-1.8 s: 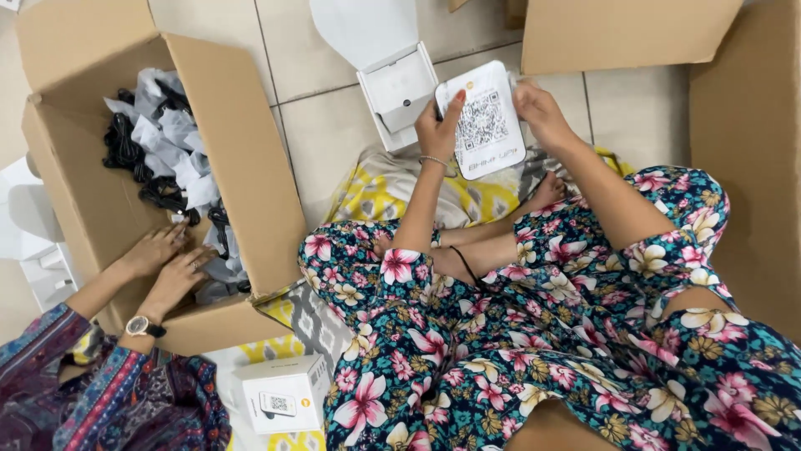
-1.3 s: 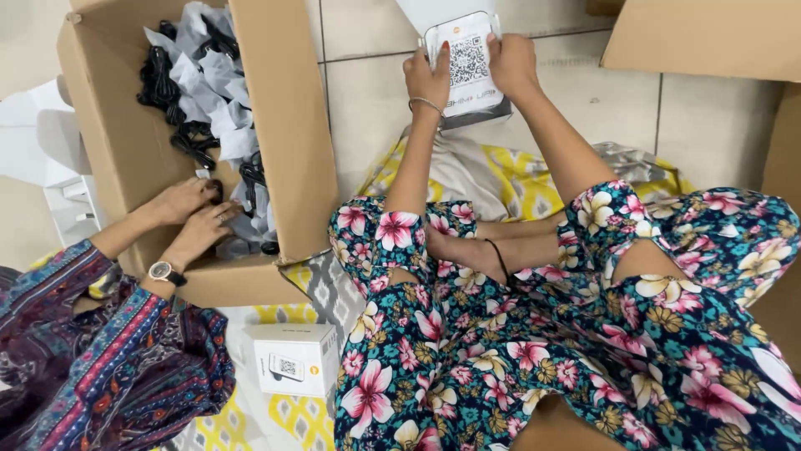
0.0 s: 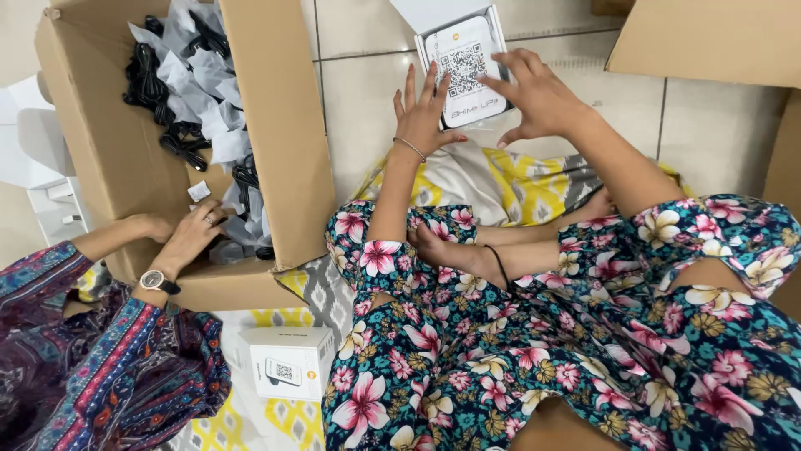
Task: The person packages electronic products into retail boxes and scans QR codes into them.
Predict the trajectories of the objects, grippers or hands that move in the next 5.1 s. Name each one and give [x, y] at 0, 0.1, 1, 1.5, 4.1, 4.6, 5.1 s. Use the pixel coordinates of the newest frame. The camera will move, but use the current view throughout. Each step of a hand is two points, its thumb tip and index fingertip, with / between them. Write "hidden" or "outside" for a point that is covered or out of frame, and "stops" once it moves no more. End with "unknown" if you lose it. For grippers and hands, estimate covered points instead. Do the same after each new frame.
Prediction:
white QR soundbox device in plastic wrap: [466, 71] [465, 68] [466, 60] [468, 67] [430, 101] stops
left hand: [465, 143]/[448, 74] [466, 138]/[454, 78] [461, 118]/[465, 87] [465, 117]/[454, 87] outside outside outside
right hand: [500, 150]/[486, 71] [500, 140]/[479, 107] [490, 126]/[494, 109] [493, 143]/[499, 115] unknown

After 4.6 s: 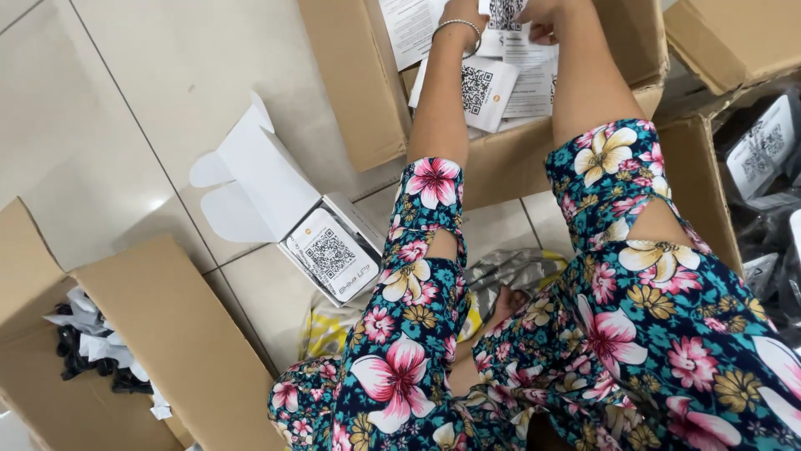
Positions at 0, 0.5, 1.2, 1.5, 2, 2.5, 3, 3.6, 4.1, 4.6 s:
white retail box with hinged lid: [330, 251] [330, 251] [330, 251] [330, 251] [352, 275] [333, 265] [339, 258] [360, 260] [323, 253] [318, 251]
printed QR code card: [504, 20] [367, 173] [285, 346] [286, 352] [292, 349] [292, 349] hidden hidden hidden hidden
left hand: [493, 19]/[481, 11] [387, 138]/[382, 157] [334, 278]/[331, 291] [333, 282]/[325, 297] [203, 244]/[230, 207] [294, 268]/[277, 238] [326, 284]/[300, 252] [341, 296]/[320, 269] [285, 269]/[288, 257] [272, 249]/[263, 223]

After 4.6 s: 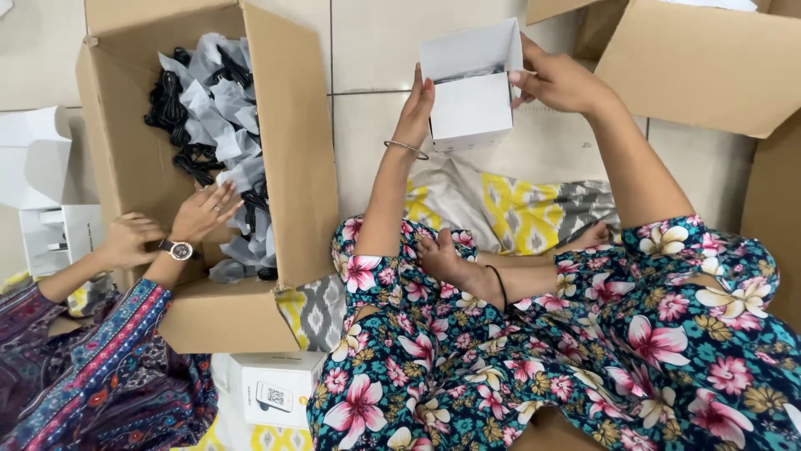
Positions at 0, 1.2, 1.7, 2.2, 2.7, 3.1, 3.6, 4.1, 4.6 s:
white retail box with hinged lid: [471, 100] [474, 94] [472, 97] [472, 100] [469, 104] [470, 98] [465, 93] [472, 84] [487, 99]
left hand: [430, 81]/[419, 62] [440, 69]/[430, 58] [436, 88]/[429, 63] [441, 106]/[439, 73] [452, 125]/[442, 99] [470, 129]/[442, 83] [470, 128]/[435, 84] [489, 135]/[470, 112] [484, 73]/[484, 56]
right hand: [511, 74]/[505, 44] [513, 62]/[520, 50] [509, 66]/[515, 47] [506, 73]/[499, 63] [498, 120]/[491, 100] [480, 112]/[492, 99] [480, 123]/[485, 89] [527, 89]/[496, 60] [488, 142]/[525, 83]

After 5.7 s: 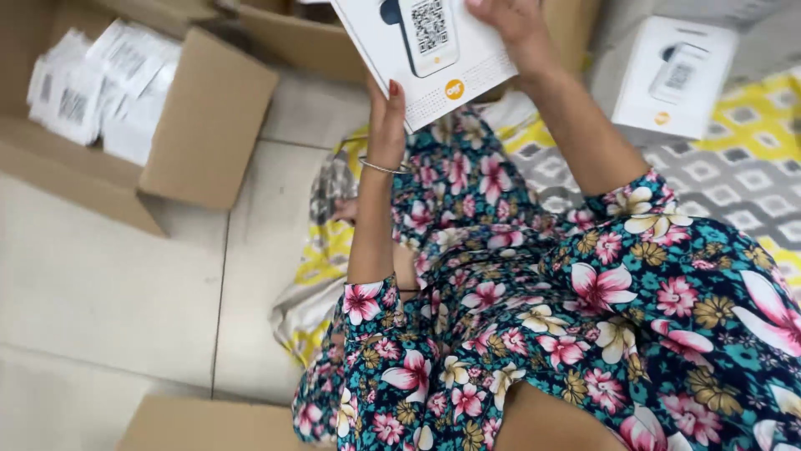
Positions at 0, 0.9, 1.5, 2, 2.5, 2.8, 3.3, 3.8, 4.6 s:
white retail box with hinged lid: [428, 44] [630, 84] hidden hidden hidden hidden hidden hidden hidden
white retail box with hinged lid: outside outside outside outside outside outside outside outside [349, 252]
left hand: [395, 90]/[375, 55] [596, 92]/[564, 62] [386, 112]/[367, 93] [343, 250]/[314, 234] outside outside outside outside [346, 214]/[339, 213]
right hand: [474, 9]/[466, 5] [684, 76]/[661, 73] [394, 109]/[376, 100] [351, 175]/[343, 165] outside outside outside outside [383, 254]/[376, 267]

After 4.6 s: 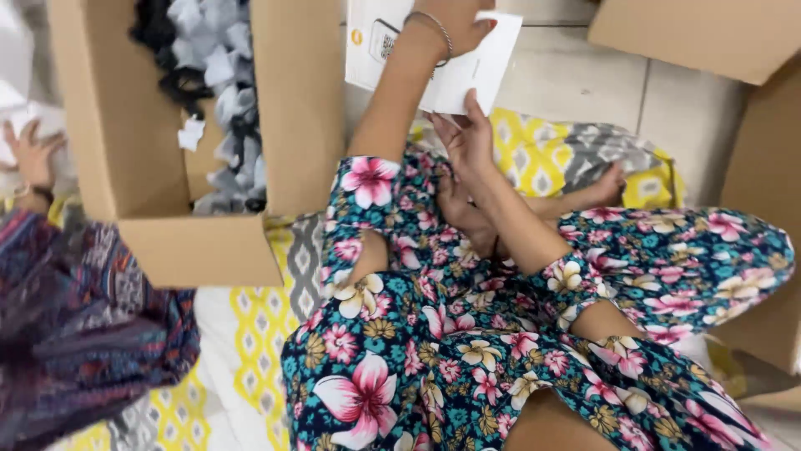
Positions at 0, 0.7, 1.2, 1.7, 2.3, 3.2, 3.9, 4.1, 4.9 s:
white retail box with hinged lid: [438, 56] [514, 28] [483, 30] [503, 24] [490, 25] [487, 47] [484, 33] [488, 31] [442, 27]
left hand: [510, 32]/[502, 23] [453, 99]/[483, 40] [447, 80]/[470, 39] [460, 80]/[475, 20] unknown
right hand: [474, 94]/[449, 93] [556, 99]/[573, 85] [518, 58]/[529, 59] [536, 51]/[524, 70] [502, 59]/[510, 26] [503, 65]/[512, 5] [495, 60]/outside [500, 60]/outside outside

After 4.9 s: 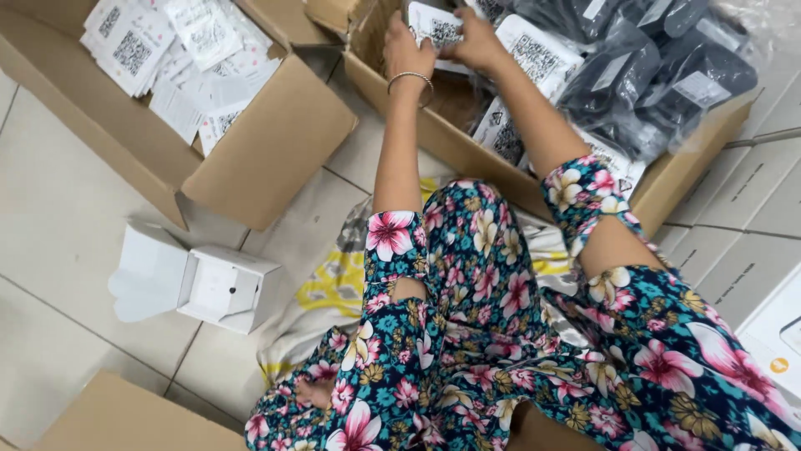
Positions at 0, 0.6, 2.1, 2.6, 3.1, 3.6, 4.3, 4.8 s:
white QR soundbox device in plastic wrap: [434, 25] [423, 28] [310, 291] [308, 309] [308, 309] [325, 300] [323, 298] [318, 292]
left hand: [434, 37]/[408, 9] [430, 38]/[404, 40] [293, 289]/[264, 279] [277, 300]/[281, 293] [258, 298]/[258, 297] [290, 292]/[297, 287] [308, 313]/[294, 313] [305, 305]/[300, 317]
right hand: [446, 47]/[464, 20] [421, 74]/[433, 16] [299, 276]/[291, 263] [302, 289]/[289, 272] [292, 288]/[288, 280] [306, 265]/[298, 248] [317, 258]/[329, 265] [327, 284]/[330, 276]

